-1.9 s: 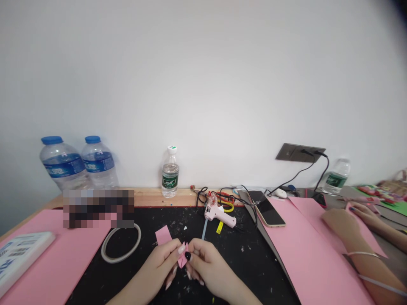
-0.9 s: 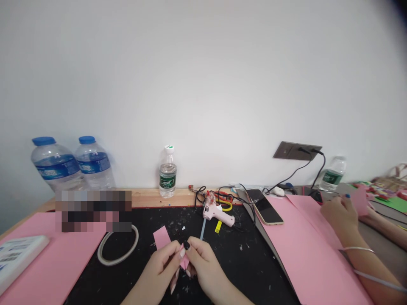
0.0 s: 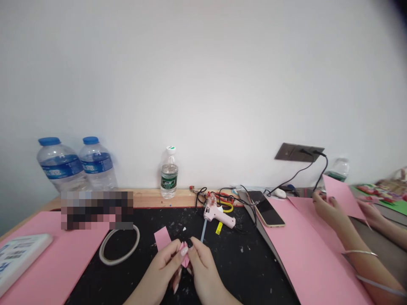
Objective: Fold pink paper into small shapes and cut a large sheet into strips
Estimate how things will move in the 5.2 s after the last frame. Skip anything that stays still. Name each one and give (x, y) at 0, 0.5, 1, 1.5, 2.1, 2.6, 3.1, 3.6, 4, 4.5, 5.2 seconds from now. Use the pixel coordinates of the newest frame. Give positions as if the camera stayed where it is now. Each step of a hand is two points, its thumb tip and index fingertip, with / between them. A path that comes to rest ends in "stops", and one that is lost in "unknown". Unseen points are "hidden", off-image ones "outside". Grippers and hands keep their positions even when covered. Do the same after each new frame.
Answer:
small folded pink paper: (185, 256) (181, 255) (179, 258) (180, 258) (181, 259) (182, 259) (183, 243) (188, 242) (188, 245) (184, 250) (183, 254)
left hand: (189, 247)/(183, 265) (184, 243)/(180, 262) (182, 242)/(177, 264) (184, 244)/(178, 265) (184, 243)/(178, 266) (184, 244)/(180, 266) (180, 242)/(182, 254) (176, 254)/(189, 246) (183, 248)/(191, 240) (182, 252)/(187, 243) (185, 251)/(180, 243)
right hand: (189, 243)/(186, 257) (190, 244)/(185, 236) (193, 244)/(188, 236) (184, 246)/(186, 266) (183, 245)/(184, 265) (184, 245)/(184, 265) (192, 240)/(188, 243) (191, 236)/(189, 251) (189, 239)/(190, 246) (188, 248)/(187, 255) (191, 252)/(181, 247)

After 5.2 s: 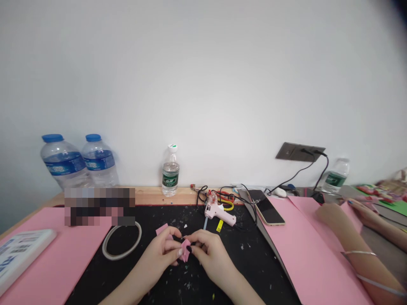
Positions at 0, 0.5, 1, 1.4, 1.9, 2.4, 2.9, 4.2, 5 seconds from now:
small folded pink paper: (185, 250) (185, 250) (188, 255) (187, 252) (186, 247) (187, 246) (185, 241) (182, 246) (185, 250)
left hand: (187, 247)/(182, 240) (188, 246)/(184, 238) (189, 254)/(187, 241) (188, 250)/(187, 239) (184, 247)/(187, 237) (185, 245)/(186, 236) (183, 242)/(184, 253) (186, 237)/(178, 254) (188, 242)/(178, 258)
right hand: (193, 248)/(183, 243) (195, 245)/(189, 249) (191, 240)/(194, 252) (191, 242)/(191, 247) (191, 248)/(185, 249) (191, 242)/(196, 237) (187, 247)/(188, 245) (189, 244)/(180, 237) (190, 238)/(196, 253)

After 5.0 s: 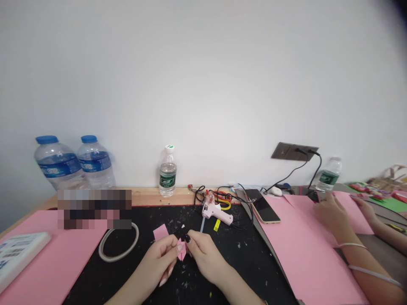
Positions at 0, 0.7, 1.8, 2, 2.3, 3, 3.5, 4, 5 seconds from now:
left hand: (185, 242)/(175, 257) (187, 246)/(177, 260) (184, 245)/(183, 262) (181, 244)/(178, 258) (180, 240)/(179, 256) (184, 245)/(178, 256) (180, 247)/(184, 258) (185, 251)/(186, 240) (186, 252)/(187, 253)
right hand: (188, 238)/(193, 252) (187, 245)/(195, 258) (190, 240)/(198, 253) (189, 241)/(196, 255) (188, 243)/(195, 256) (187, 243)/(191, 252) (187, 242)/(187, 249) (191, 251)/(190, 255) (192, 250)/(192, 256)

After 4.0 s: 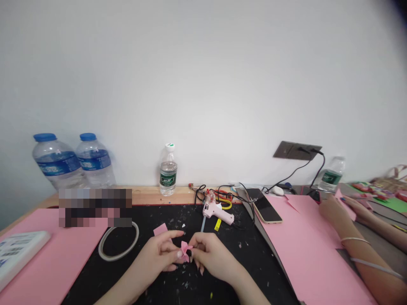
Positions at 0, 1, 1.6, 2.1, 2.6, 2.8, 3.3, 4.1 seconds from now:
small folded pink paper: (184, 252) (182, 252) (182, 243) (183, 244) (180, 249) (179, 249) (182, 244) (184, 248)
left hand: (186, 251)/(186, 239) (187, 252)/(188, 253) (186, 242)/(185, 246) (187, 243)/(189, 246) (184, 246)/(188, 253) (181, 237)/(183, 256) (182, 236)/(188, 242) (187, 242)/(194, 244)
right hand: (192, 252)/(190, 255) (193, 250)/(192, 256) (192, 250)/(187, 245) (192, 248)/(187, 244) (192, 251)/(183, 249) (192, 252)/(181, 253) (195, 248)/(187, 242) (193, 251)/(185, 249)

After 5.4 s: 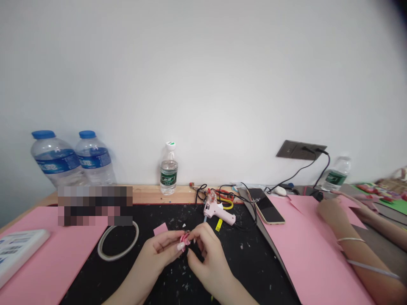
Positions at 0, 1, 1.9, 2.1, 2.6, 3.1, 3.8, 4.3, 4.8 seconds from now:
small folded pink paper: (184, 241) (181, 243) (184, 251) (184, 249) (185, 252) (184, 255) stops
left hand: (185, 243)/(189, 233) (186, 241)/(189, 232) (187, 246)/(187, 247) (186, 243)/(187, 245) (188, 245)/(189, 248) (188, 254)/(185, 251) (189, 253)/(187, 251) (191, 255)/(187, 254) (190, 257)/(186, 253)
right hand: (194, 251)/(189, 245) (198, 239)/(195, 242) (189, 244)/(194, 255) (188, 239)/(195, 246) (194, 234)/(194, 247) (192, 247)/(191, 254) (188, 244)/(193, 247) (187, 243)/(193, 247) (186, 247)/(192, 250)

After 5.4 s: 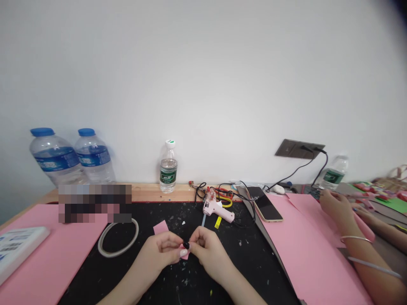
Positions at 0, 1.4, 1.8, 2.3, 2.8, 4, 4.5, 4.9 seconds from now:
small folded pink paper: (184, 251) (183, 244) (183, 245) (184, 240) (184, 244) (185, 248) (185, 251) (183, 240)
left hand: (188, 252)/(184, 246) (186, 245)/(182, 242) (187, 246)/(183, 241) (186, 241)/(184, 238) (188, 244)/(190, 239) (190, 248)/(191, 246) (190, 253)/(192, 251) (186, 240)/(188, 237)
right hand: (187, 244)/(192, 247) (191, 241)/(185, 243) (193, 240)/(187, 244) (194, 239)/(191, 246) (193, 241)/(191, 240) (186, 241)/(191, 245) (188, 239)/(192, 237) (193, 239)/(184, 238)

